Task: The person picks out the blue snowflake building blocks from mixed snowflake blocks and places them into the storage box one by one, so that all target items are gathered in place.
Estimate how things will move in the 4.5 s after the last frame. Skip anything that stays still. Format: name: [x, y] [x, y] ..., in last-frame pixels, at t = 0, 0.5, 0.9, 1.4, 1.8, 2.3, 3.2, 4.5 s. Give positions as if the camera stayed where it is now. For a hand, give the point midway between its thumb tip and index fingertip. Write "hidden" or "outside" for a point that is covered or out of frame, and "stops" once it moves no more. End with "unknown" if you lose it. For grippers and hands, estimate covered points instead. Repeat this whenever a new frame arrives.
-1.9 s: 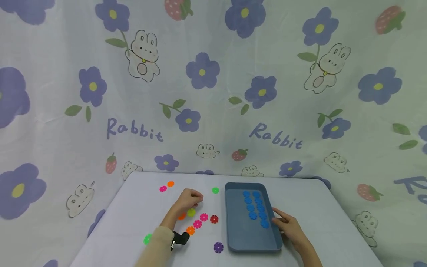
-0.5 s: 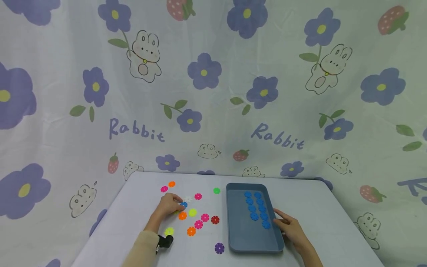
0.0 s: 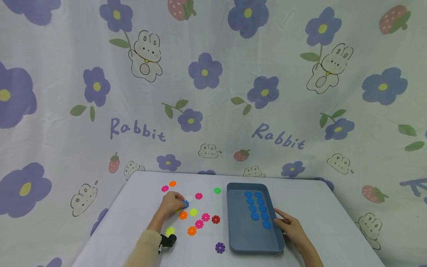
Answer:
blue snowflake block: [185, 204] [190, 205] [196, 205] [205, 204] [212, 205] [221, 206] [236, 207] [255, 215]
left hand: [179, 206] [185, 204] [191, 203] [200, 203] [207, 204] [217, 205] [231, 206] [249, 215]

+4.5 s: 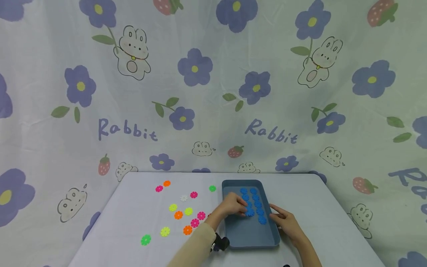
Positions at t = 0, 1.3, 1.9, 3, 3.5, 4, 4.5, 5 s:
blue snowflake block: [250, 212] [252, 219] stops
left hand: [244, 212] [248, 219] [248, 220] [247, 220] [246, 220] [245, 215] [236, 208] [210, 217]

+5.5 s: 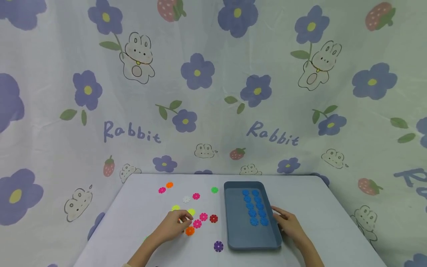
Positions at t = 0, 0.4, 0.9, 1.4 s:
left hand: [187, 225] [161, 229] [139, 221] [135, 200]
right hand: [271, 214] [276, 207] [284, 187] [292, 185]

